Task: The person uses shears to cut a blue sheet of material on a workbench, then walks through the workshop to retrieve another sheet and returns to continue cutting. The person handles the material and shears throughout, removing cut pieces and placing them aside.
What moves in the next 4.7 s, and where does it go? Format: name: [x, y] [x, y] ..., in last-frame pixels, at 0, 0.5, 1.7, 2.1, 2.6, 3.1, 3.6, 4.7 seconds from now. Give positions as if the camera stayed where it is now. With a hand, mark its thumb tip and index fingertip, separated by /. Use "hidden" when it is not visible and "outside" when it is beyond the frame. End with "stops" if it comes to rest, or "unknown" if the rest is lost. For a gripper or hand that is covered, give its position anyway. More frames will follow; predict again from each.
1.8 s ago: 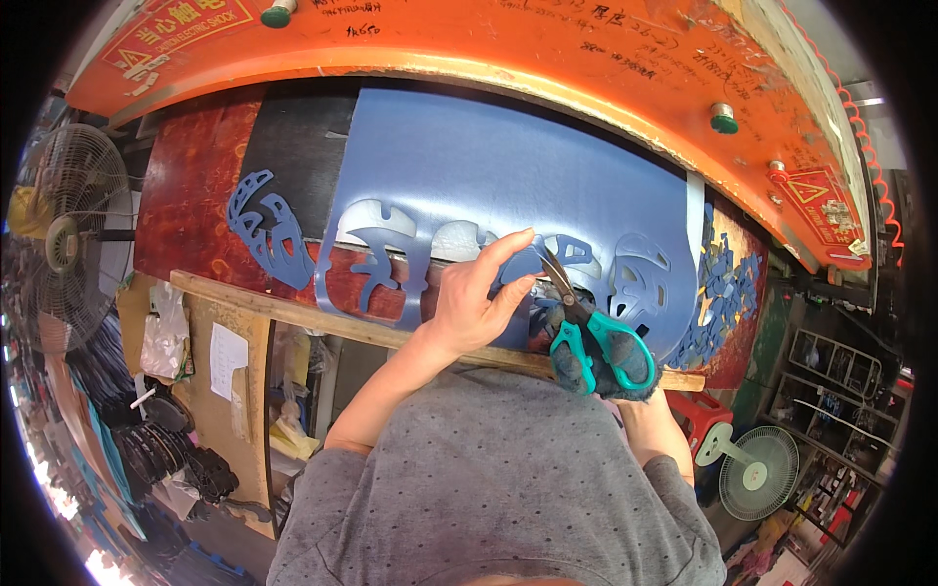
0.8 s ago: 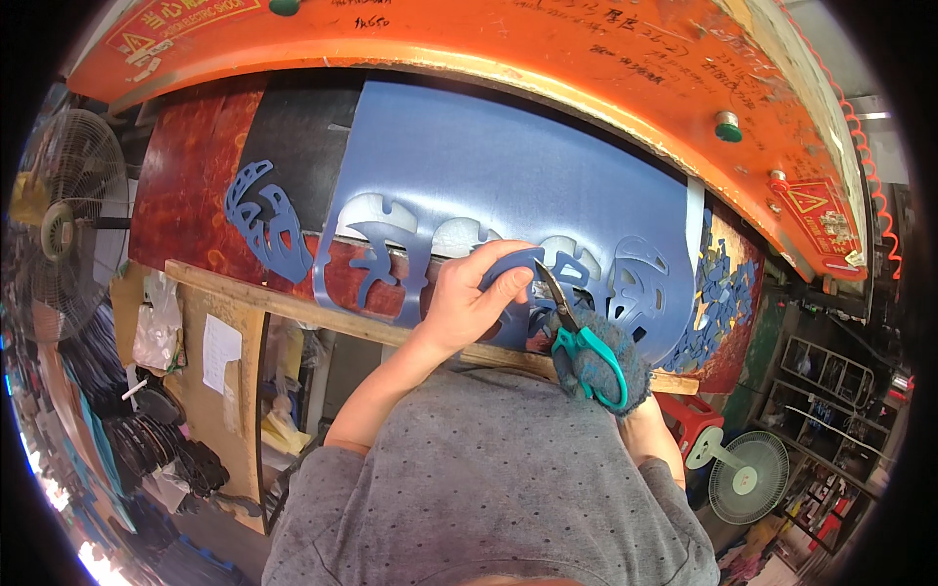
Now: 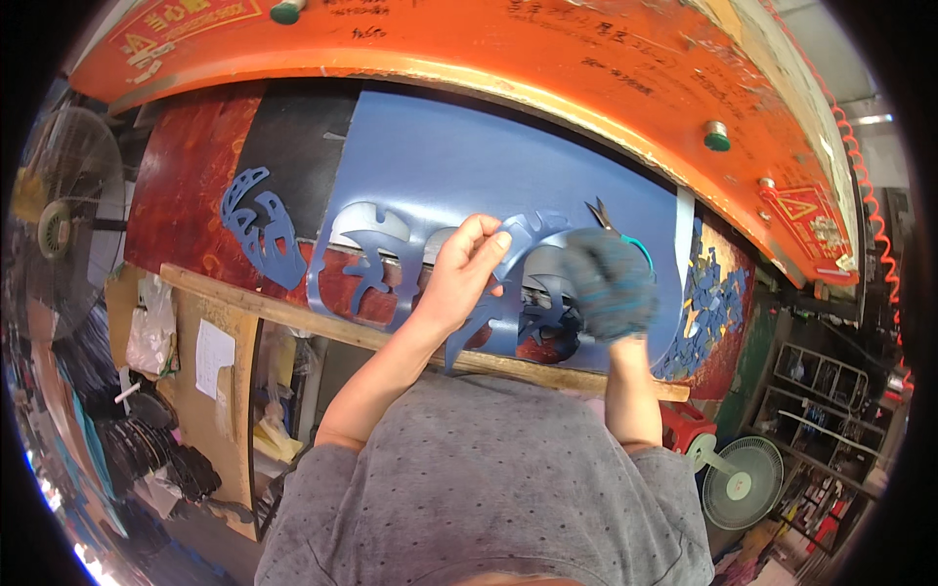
teal-handled shears: [619, 237] [619, 237] [608, 237] [621, 244] [598, 323] [592, 319] [584, 321] [584, 334]
blue cut-out piece with slots: [507, 264] [481, 294] [503, 283] [498, 274] [493, 284] [496, 280] [504, 289] [501, 299]
left hand: [506, 235]/[509, 241] [508, 251]/[481, 271] [496, 264]/[493, 260] [515, 274]/[518, 243] [508, 296]/[522, 262] [511, 289]/[523, 258] [524, 303]/[537, 273] [522, 311]/[534, 282]
right hand: [564, 253]/[572, 235] [506, 287]/[500, 275] [595, 265]/[609, 255] [622, 252]/[626, 258] [591, 350]/[583, 313] [587, 349]/[580, 312] [580, 350]/[569, 316] [578, 366]/[566, 319]

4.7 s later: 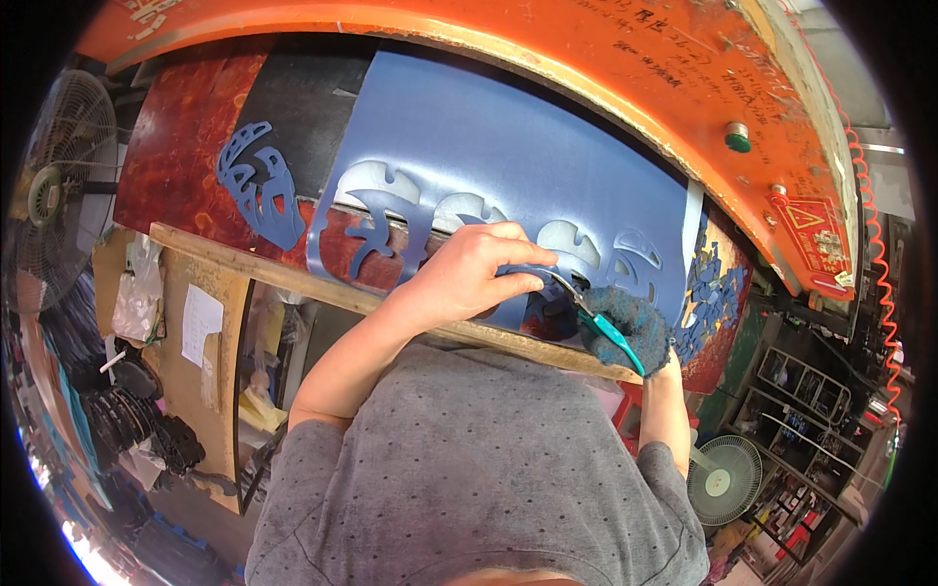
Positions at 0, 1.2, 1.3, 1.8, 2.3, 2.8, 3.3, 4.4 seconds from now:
teal-handled shears: [594, 316] [580, 327] [580, 331] [617, 237] [625, 219] [608, 215] [615, 230] [581, 244]
blue cut-out piece with slots: [516, 274] [523, 297] [523, 289] [482, 253] [464, 260] [485, 281] [448, 285] [419, 191]
left hand: [537, 288]/[551, 259] [538, 314]/[563, 286] [531, 305]/[566, 265] [488, 226]/[499, 182] [437, 207]/[457, 189] [443, 259]/[458, 226] [452, 245]/[473, 206] [398, 135]/[423, 108]
right hand: [584, 349]/[575, 300] [575, 352]/[561, 322] [581, 348]/[570, 318] [623, 253]/[635, 222] [621, 226]/[631, 208] [610, 225]/[619, 203] [618, 248]/[601, 213] [582, 270]/[562, 225]

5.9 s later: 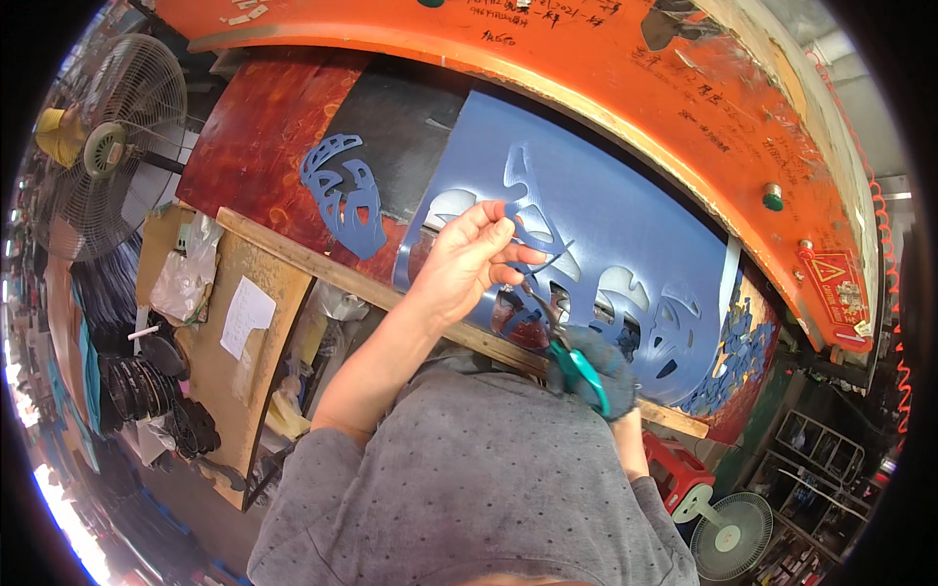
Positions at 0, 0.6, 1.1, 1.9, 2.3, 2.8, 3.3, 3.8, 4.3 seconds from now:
teal-handled shears: [564, 343] [545, 342] [551, 347] [549, 350] [545, 348] [544, 349] [543, 346] [549, 350] [552, 355]
blue cut-out piece with slots: [528, 223] [539, 258] [540, 264] [548, 265] [543, 263] [545, 265] [540, 259] [535, 268] [538, 268]
left hand: [501, 220]/[510, 213] [522, 266]/[516, 263] [530, 281]/[523, 278] [532, 276]/[526, 273] [527, 273]/[522, 271] [527, 277]/[523, 274] [529, 274]/[526, 272] [529, 274]/[517, 295] [530, 285]/[524, 290]
right hand: [571, 366]/[555, 340] [533, 372]/[543, 323] [533, 376]/[548, 326] [526, 374]/[545, 325] [523, 375]/[543, 328] [523, 372]/[543, 326] [521, 373]/[541, 327] [535, 365]/[551, 319] [531, 374]/[548, 326]

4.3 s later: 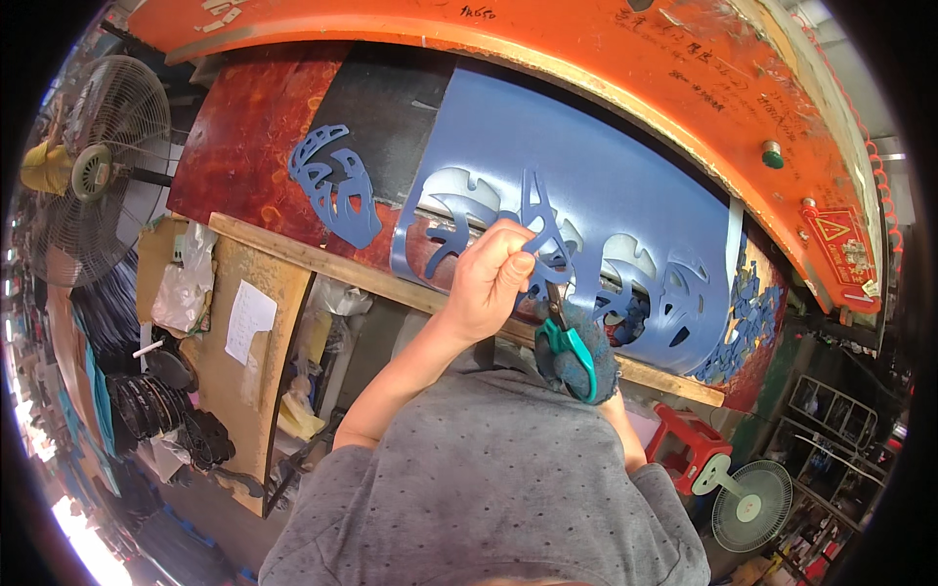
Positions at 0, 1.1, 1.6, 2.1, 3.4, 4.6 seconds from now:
teal-handled shears: [561, 330] [549, 325] [553, 323] [561, 320] [691, 249] hidden
blue cut-out piece with slots: [539, 237] [539, 234] [541, 235] [540, 230] [419, 204] [325, 143]
left hand: [533, 255]/[526, 262] [521, 255]/[540, 250] [524, 253]/[542, 255] [525, 250]/[532, 247] [369, 171]/[383, 195] [319, 147]/[331, 153]
right hand: [541, 350]/[555, 299] [525, 354]/[533, 295] [529, 343]/[532, 289] [546, 330]/[546, 281] [693, 253]/[705, 224] [623, 205]/[620, 197]

